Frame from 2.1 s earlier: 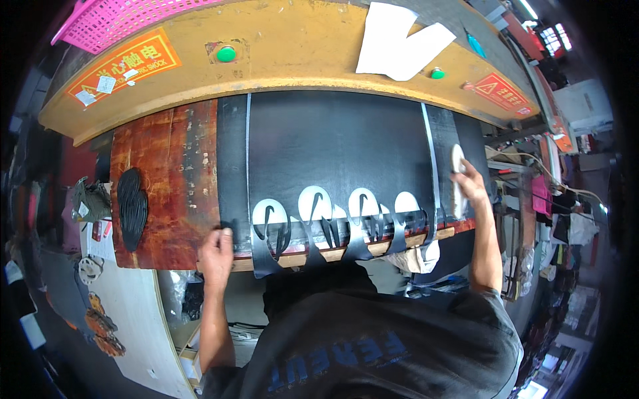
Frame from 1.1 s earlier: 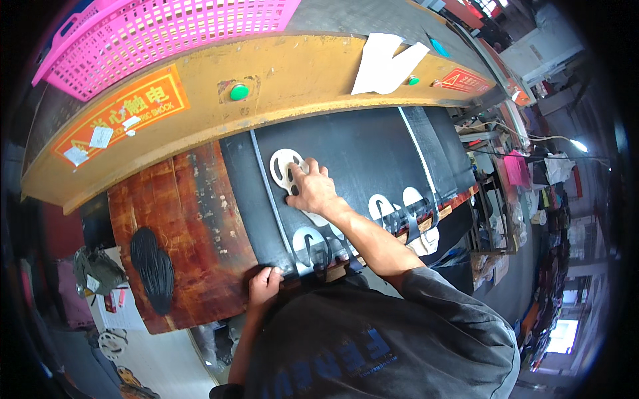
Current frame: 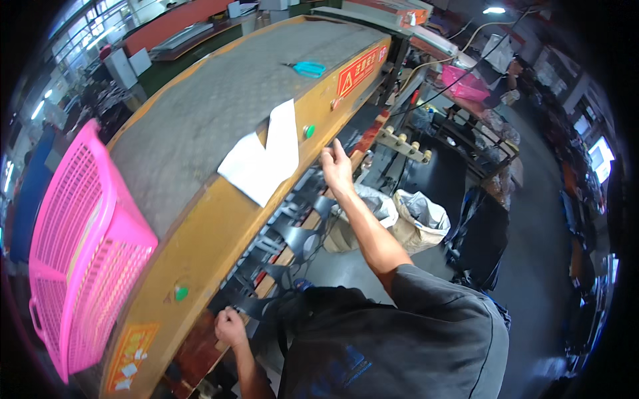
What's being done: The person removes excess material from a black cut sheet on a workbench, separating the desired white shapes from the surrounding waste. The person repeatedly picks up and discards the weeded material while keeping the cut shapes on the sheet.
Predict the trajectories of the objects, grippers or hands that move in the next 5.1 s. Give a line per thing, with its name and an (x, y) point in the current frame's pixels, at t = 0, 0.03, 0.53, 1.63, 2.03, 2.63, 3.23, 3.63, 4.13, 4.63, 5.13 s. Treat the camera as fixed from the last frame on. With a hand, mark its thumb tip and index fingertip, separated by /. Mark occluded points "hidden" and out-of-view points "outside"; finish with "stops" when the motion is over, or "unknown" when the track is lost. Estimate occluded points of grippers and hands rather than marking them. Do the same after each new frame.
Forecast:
white sole-shaped cutting die: hidden hidden hidden (195, 219) (190, 170) (206, 168) (201, 156) (198, 149) (195, 140) (219, 171) (230, 131)
black sheet with cutouts: (285, 224) (283, 224) (274, 252) (261, 183) (261, 183) (261, 183) (239, 174) (233, 181) (226, 164) (244, 173) (244, 173)
large red-brown cutting board: (270, 249) (268, 249) (265, 274) (230, 214) (230, 214) (230, 214) (225, 184) (215, 187) (216, 177) (228, 195) (228, 195)
left hand: (229, 309)/(232, 317) (225, 306)/(228, 314) (220, 296)/(221, 299) (221, 252)/(221, 255) (220, 218)/(204, 217) (193, 216)/(194, 219) (194, 180)/(189, 186) (190, 175)/(185, 181) (202, 183)/(197, 187) (213, 192)/(214, 198) (228, 194)/(221, 201)
right hand: (312, 165)/(314, 153) (313, 152)/(314, 142) (284, 225)/(285, 218) (201, 239)/(190, 222) (187, 166)/(187, 164) (212, 182)/(208, 165) (233, 89)/(240, 78) (223, 146)/(229, 147) (238, 152)/(243, 153) (221, 181)/(211, 167) (223, 130)/(222, 124)

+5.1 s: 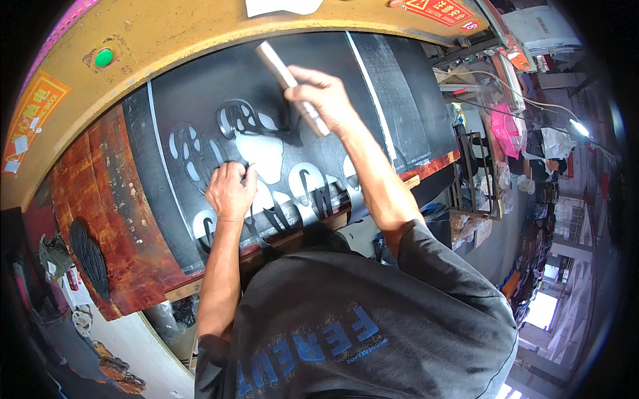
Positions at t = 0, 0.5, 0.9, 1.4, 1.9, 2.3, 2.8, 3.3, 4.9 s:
white sole-shaped cutting die: (293, 88) (318, 116) (300, 118) (308, 133) (316, 148) (323, 161) (327, 208) (347, 217) hidden
black sheet with cutouts: (270, 120) (270, 120) (270, 120) (283, 178) (295, 183) (305, 189) (315, 222) (315, 222) (331, 251)
large red-brown cutting board: (245, 145) (245, 145) (254, 144) (271, 193) (287, 192) (293, 202) (299, 239) (299, 239) (317, 261)
left hand: (252, 168)/(241, 176) (234, 166)/(233, 165) (229, 163)/(228, 161) (283, 213)/(275, 214) (281, 203)/(274, 206) (296, 224)/(289, 227) (342, 249)/(338, 253) (357, 248)/(344, 251) (341, 268)/(335, 274)
right hand: (289, 94)/(288, 72) (318, 141)/(316, 113) (308, 139)/(313, 112) (370, 146)/(401, 118) (330, 184)/(332, 175) (347, 206)/(346, 195) (328, 232)/(328, 199) (349, 234)/(338, 207) (380, 254)/(384, 240)

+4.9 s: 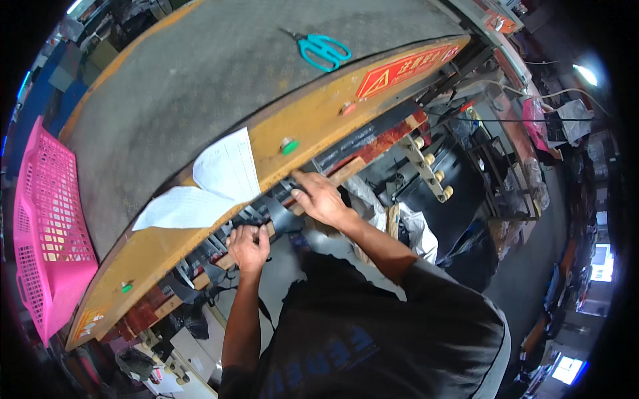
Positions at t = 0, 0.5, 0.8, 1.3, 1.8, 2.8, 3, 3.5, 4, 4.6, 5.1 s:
white sole-shaped cutting die: hidden hidden (296, 175) (327, 214) (442, 184) (444, 230) (445, 232) (430, 204) (392, 182) stops
black sheet with cutouts: (260, 214) (255, 213) (249, 228) (265, 231) stops
large red-brown cutting board: (250, 229) (244, 230) (245, 245) (258, 246) stops
left hand: (263, 228)/(257, 236) (261, 223)/(257, 232) (289, 255)/(284, 261) (342, 253)/(337, 254) (337, 254)/(329, 257) (316, 248)/(308, 259) (317, 249)/(309, 259) (323, 250)/(316, 260) (293, 322)/(296, 332) (286, 325)/(290, 337) (245, 350)/(255, 359)
right hand: (293, 195)/(294, 175) (289, 203)/(293, 200) (318, 225)/(319, 215) (330, 223)/(321, 196) (449, 180)/(434, 163) (460, 224)/(438, 219) (462, 225)/(437, 220) (429, 207)/(424, 191) (388, 230)/(391, 222) (424, 220)/(427, 209) (429, 217)/(429, 210)

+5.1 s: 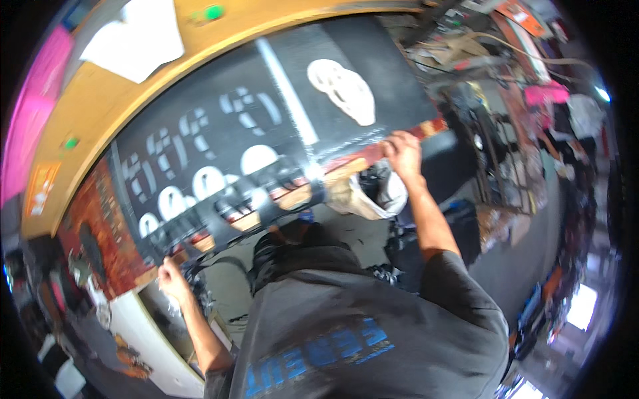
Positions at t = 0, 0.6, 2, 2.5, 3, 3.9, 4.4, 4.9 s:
black sheet with cutouts: (205, 135) (203, 150) (185, 150) (189, 156) (189, 154) (190, 146) (191, 142) (201, 154)
bunch of black slotted cut pieces: (140, 178) (140, 178) (155, 129) (142, 146) (185, 181) (178, 177) (175, 170) (151, 72)
left hand: (165, 258)/(174, 271) (159, 248)/(164, 254) (175, 221)/(174, 228) (177, 228)/(182, 237) (187, 227)/(195, 232) (168, 187)/(195, 187) (171, 191)/(199, 190) (207, 202)/(216, 203)
right hand: (392, 146)/(393, 140) (329, 153)/(336, 151) (137, 112)/(144, 125) (138, 141)/(143, 139) (194, 203)/(192, 200) (167, 179)/(174, 183) (166, 170)/(176, 175) (134, 73)/(143, 82)

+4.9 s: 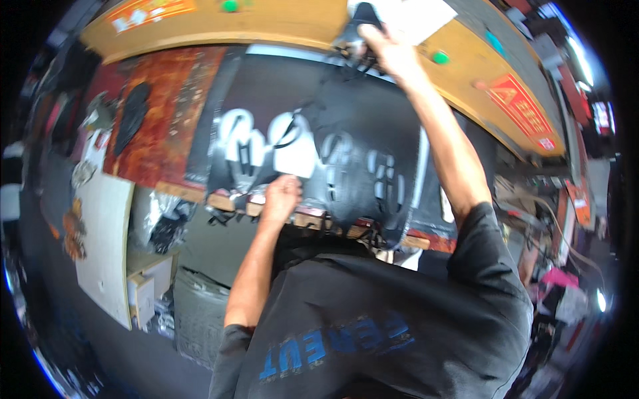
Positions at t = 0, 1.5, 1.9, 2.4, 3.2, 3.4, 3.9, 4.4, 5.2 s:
black sheet with cutouts: (319, 135) (357, 139) (364, 129) (377, 127) (367, 126) stops
bunch of black slotted cut pieces: (357, 40) (343, 163) (341, 163) (341, 162) (353, 172) (352, 180) (363, 183) (368, 184) (379, 190)
left hand: (294, 176)/(299, 184) (325, 199)/(322, 211) (353, 195)/(341, 208) (344, 210)/(331, 215) (335, 201)/(336, 201) (330, 186)/(343, 199) (341, 195)/(344, 193) (345, 199)/(341, 197) (340, 202)/(325, 191)
right hand: (363, 32)/(356, 44) (348, 194)/(345, 190) (346, 180)/(350, 187) (344, 180)/(340, 177) (379, 157)/(380, 152) (404, 150)/(402, 136) (350, 206)/(345, 191) (407, 147)/(395, 148) (493, 132)/(475, 115)

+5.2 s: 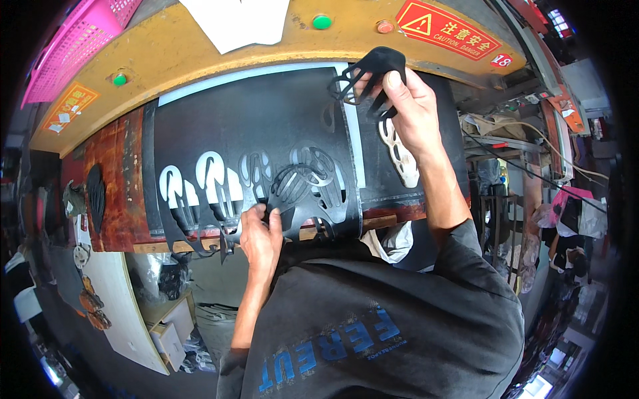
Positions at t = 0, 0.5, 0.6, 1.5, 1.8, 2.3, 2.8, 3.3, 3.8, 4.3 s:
black sheet with cutouts: (255, 145) (255, 145) (255, 145) (255, 145) (242, 154) (242, 150) (237, 155) (230, 157) (245, 151) (244, 149)
bunch of black slotted cut pieces: (292, 195) (295, 158) (285, 134) (285, 172) (280, 164) (292, 176) (283, 176) (293, 105) (294, 163) (294, 170)
left hand: (277, 213)/(261, 207) (265, 152)/(275, 157) (253, 136)/(264, 140) (259, 200)/(271, 202) (278, 222)/(279, 223) (275, 215)/(268, 214) (278, 213)/(275, 214) (270, 225)/(266, 218) (288, 221)/(283, 224) (280, 214)/(280, 213)
right hand: (388, 76)/(364, 67) (356, 88)/(340, 88) (368, 70)/(348, 66) (282, 194)/(275, 177) (293, 188)/(274, 169) (296, 215)/(280, 197) (284, 195)/(270, 191) (297, 95)/(302, 87) (287, 193)/(289, 185) (290, 208)/(288, 194)

